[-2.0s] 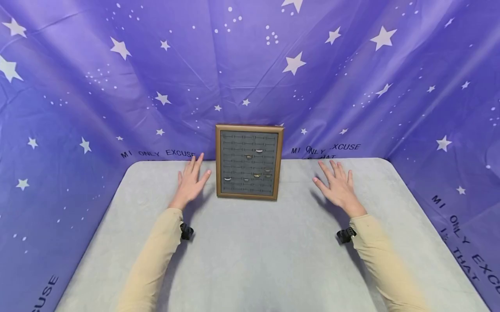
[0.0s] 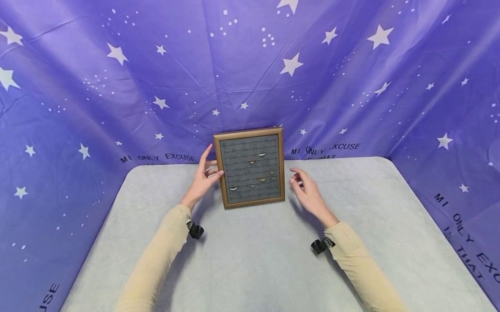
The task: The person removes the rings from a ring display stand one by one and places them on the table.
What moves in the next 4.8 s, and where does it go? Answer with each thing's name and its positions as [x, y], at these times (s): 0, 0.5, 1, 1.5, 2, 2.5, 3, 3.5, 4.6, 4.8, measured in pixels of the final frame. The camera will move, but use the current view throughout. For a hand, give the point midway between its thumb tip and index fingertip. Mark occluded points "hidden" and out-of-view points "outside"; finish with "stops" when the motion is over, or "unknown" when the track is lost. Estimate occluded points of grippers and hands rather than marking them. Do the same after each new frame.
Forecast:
silver ring: [262, 154] [262, 154] [262, 154] [261, 155] [260, 157] [262, 157] [268, 161] [276, 172] [304, 182] [305, 184]
right hand: [294, 175] [283, 164] [267, 156] [265, 156] [264, 157] [267, 159] [272, 163] [283, 174] [309, 185] [311, 186]

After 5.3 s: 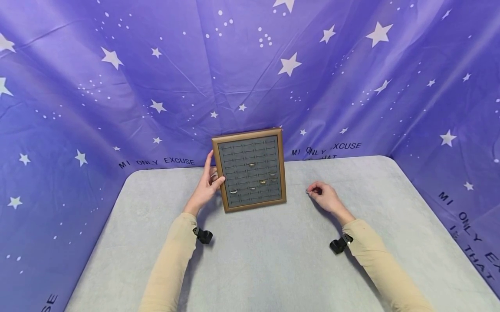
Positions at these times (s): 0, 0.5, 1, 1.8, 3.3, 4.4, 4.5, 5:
right hand: [314, 192] [313, 193] [313, 191] [303, 182] [270, 169] [254, 169] stops

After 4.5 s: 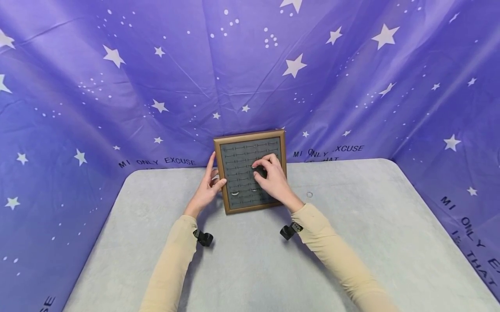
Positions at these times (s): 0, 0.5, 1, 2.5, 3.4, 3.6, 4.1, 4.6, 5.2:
gold ring: [253, 167] [254, 169] [254, 169] [266, 177] [279, 178] [281, 177] [288, 179] [295, 180] [303, 185]
right hand: [256, 171] [257, 170] [258, 171] [271, 179] [284, 180] [286, 180] [293, 180] [300, 183] [309, 188]

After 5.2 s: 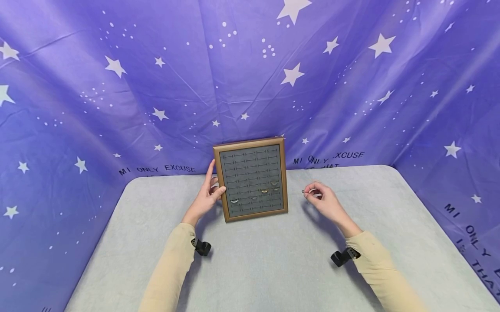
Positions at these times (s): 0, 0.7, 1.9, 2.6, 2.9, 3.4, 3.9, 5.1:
gold ring: [303, 192] [313, 195] [320, 201] stops
right hand: [309, 195] [320, 198] [327, 201] [328, 203] [329, 200] [317, 197] [308, 194] [285, 187]

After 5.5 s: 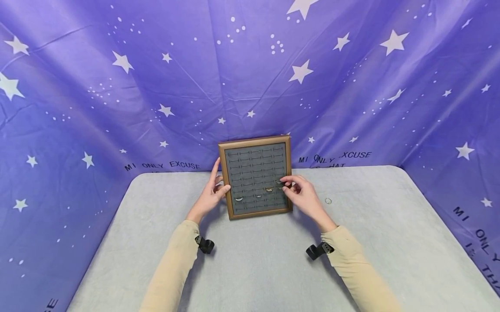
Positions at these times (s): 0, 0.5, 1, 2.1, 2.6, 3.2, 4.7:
thin metal ring: [280, 181] [279, 182] [279, 183] [285, 186] [292, 187] [300, 189] [327, 188]
right hand: [286, 186] [283, 186] [283, 186] [291, 189] [297, 190] [306, 192] [334, 190]

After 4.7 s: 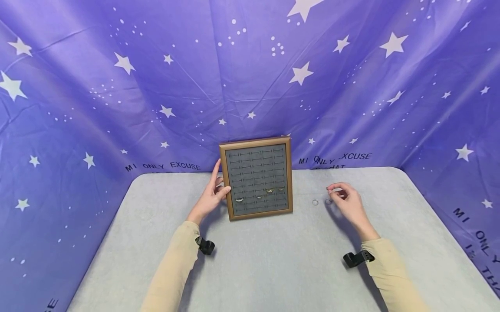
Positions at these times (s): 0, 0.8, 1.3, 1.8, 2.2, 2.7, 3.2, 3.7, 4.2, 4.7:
thin metal ring: [327, 189] [337, 195] [340, 199] [341, 201] [342, 201] hidden hidden hidden [343, 201] [343, 201]
right hand: [334, 191] [344, 197] [348, 200] [350, 202] [350, 203] [346, 200] [330, 197] [318, 198] [307, 200] [301, 197]

